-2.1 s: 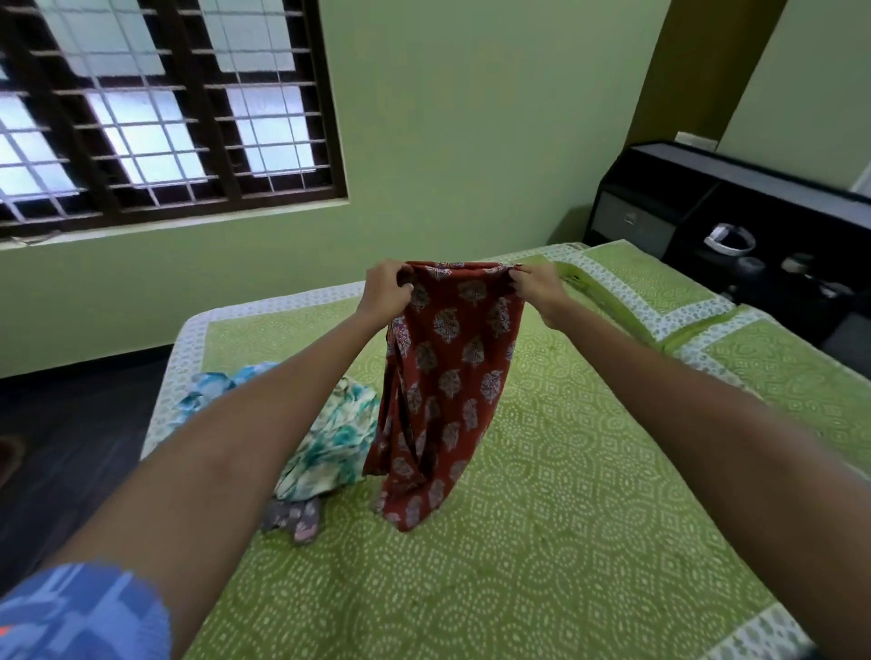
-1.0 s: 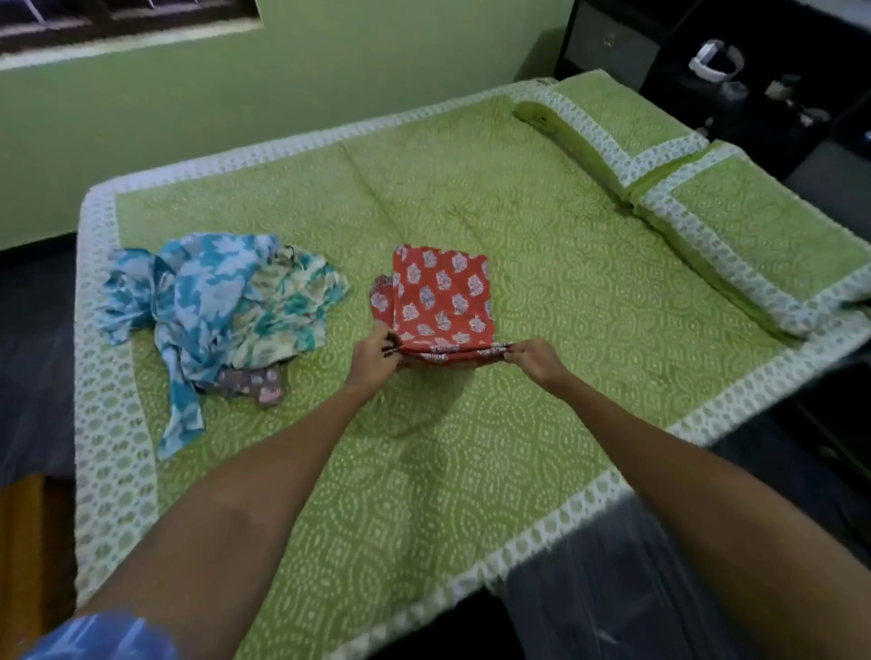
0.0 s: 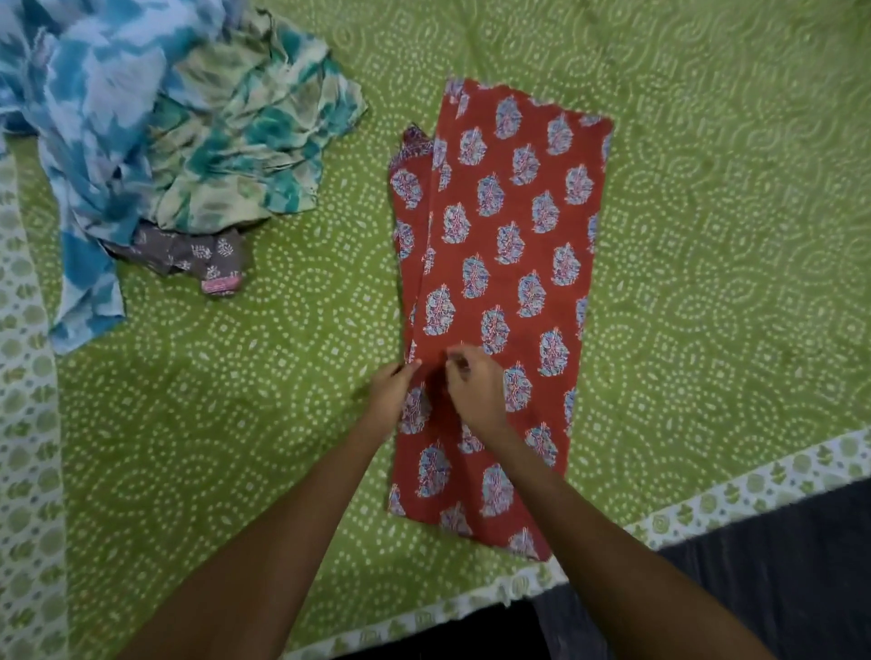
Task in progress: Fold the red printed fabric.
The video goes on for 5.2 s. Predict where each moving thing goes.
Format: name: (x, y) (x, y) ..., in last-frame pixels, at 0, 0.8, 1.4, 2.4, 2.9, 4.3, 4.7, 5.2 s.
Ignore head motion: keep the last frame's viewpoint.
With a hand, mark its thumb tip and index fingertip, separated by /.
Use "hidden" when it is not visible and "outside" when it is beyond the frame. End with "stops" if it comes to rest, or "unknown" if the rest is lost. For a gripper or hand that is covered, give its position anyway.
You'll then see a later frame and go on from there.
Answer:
red printed fabric: (498, 306) (500, 288) (502, 296) (499, 291) (485, 294) (467, 289) (472, 306) (477, 323)
left hand: (424, 356)/(423, 363) (437, 333)/(423, 335) (380, 244)/(396, 248) (379, 283)/(373, 278) (364, 278)/(365, 273) (212, 280)/(198, 275) (329, 377)/(316, 370) (414, 476)/(406, 476)
right hand: (451, 355)/(444, 348) (479, 292)/(466, 301) (474, 293)/(467, 299) (451, 269)/(471, 273) (393, 306)/(402, 298) (387, 233)/(396, 223) (460, 418)/(457, 414) (497, 537)/(510, 515)

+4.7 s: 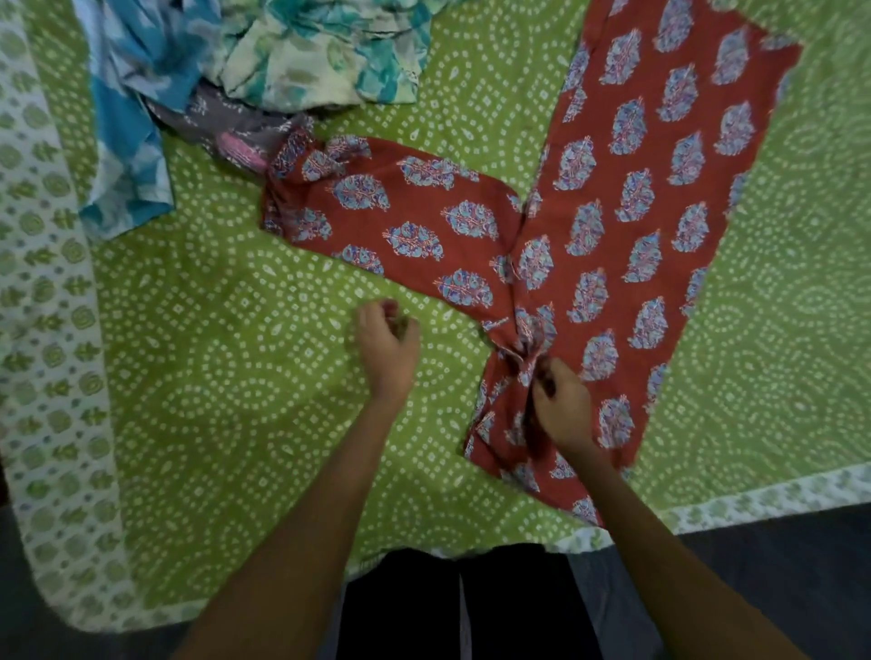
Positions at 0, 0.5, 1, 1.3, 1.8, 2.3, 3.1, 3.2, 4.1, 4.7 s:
red printed fabric: (578, 259) (593, 282) (585, 280) (583, 270) (611, 257) (605, 278) (614, 284) (611, 278) (636, 258) (638, 229)
left hand: (411, 316)/(396, 305) (489, 433)/(478, 431) (454, 364)/(457, 363) (397, 240)/(405, 235) (481, 226)/(491, 226) (513, 336)/(530, 275) (566, 276)/(559, 237) (569, 263)/(566, 219) (552, 273)/(573, 299) (525, 286)/(524, 298)
right hand: (541, 380)/(537, 375) (564, 503)/(580, 484) (547, 404)/(544, 405) (494, 263)/(480, 254) (547, 187)/(495, 184) (622, 335)/(643, 317) (659, 330)/(683, 298) (636, 320)/(648, 291) (638, 368)/(626, 365) (682, 340)/(668, 333)

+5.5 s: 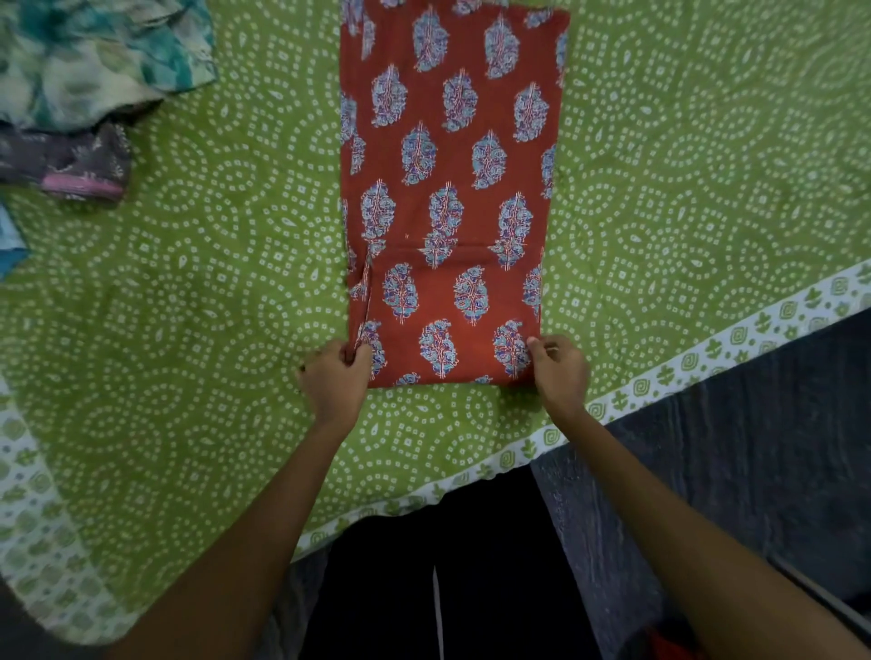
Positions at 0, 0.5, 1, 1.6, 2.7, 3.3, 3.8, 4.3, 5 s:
red printed fabric: (449, 197) (447, 204) (447, 202) (449, 137) (451, 223) (451, 223) (459, 220) (467, 213) (512, 224)
left hand: (364, 340)/(351, 350) (393, 267)/(400, 234) (360, 253)/(390, 237) (377, 185)/(374, 188) (443, 301)/(446, 272) (417, 271)/(430, 242) (350, 176)/(395, 206) (404, 192)/(359, 176) (434, 222)/(425, 199)
right hand: (540, 330)/(542, 339) (499, 287)/(502, 244) (517, 324)/(495, 298) (522, 193)/(522, 190) (472, 305)/(487, 268) (518, 353)/(504, 303) (543, 200)/(533, 211) (557, 214)/(577, 229) (579, 261)/(587, 224)

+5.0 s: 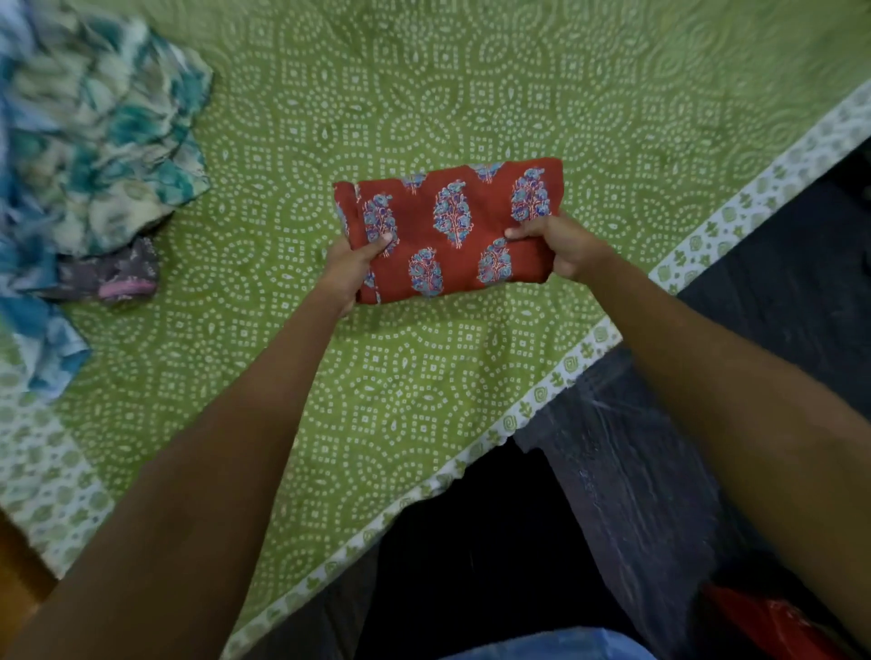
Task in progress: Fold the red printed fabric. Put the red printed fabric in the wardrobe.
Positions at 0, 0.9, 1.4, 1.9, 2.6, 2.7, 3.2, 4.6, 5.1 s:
red printed fabric: (450, 229) outside outside hidden hidden hidden hidden hidden hidden
left hand: (393, 241)/(384, 227) outside unknown
right hand: (505, 241)/(505, 215) outside unknown

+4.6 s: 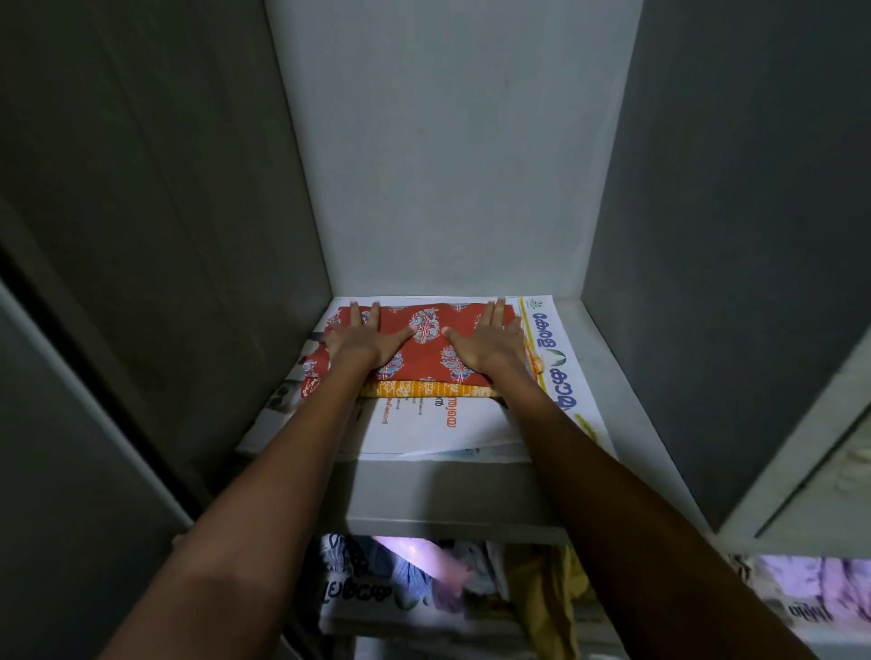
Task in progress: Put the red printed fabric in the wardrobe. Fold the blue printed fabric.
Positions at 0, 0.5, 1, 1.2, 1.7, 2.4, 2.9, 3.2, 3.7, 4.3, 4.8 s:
red printed fabric: (425, 343) (472, 447) (472, 447) (472, 447) hidden hidden hidden hidden hidden hidden hidden
left hand: (412, 327)/(373, 301) (482, 397)/(473, 381) outside unknown
right hand: (446, 329)/(494, 303) (573, 428)/(567, 417) outside unknown

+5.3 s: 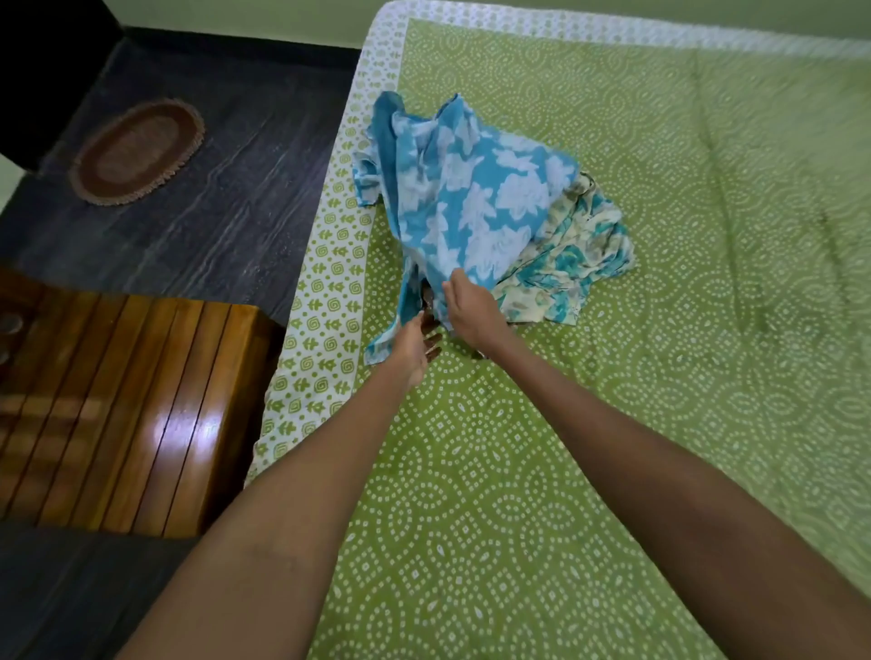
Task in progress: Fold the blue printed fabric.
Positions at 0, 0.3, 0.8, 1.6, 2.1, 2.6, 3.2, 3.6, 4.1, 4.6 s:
blue and white floral fabric: (463, 197) (455, 239) (450, 284) (439, 279) (518, 307) (469, 358) (431, 297) (450, 326) (504, 301) (555, 248)
left hand: (423, 314)/(443, 316) (438, 325)/(435, 319) (614, 308)/(585, 299) outside (591, 256)/(534, 260) (492, 49)/(553, 139) (547, 29)/(605, 150) unknown
right hand: (445, 286)/(452, 299) (461, 413)/(478, 433) (626, 245)/(636, 287) (605, 336)/(614, 333) (814, 252)/(829, 204) (765, 197)/(790, 269) (640, 192)/(689, 118) (798, 252)/(640, 263) outside unknown

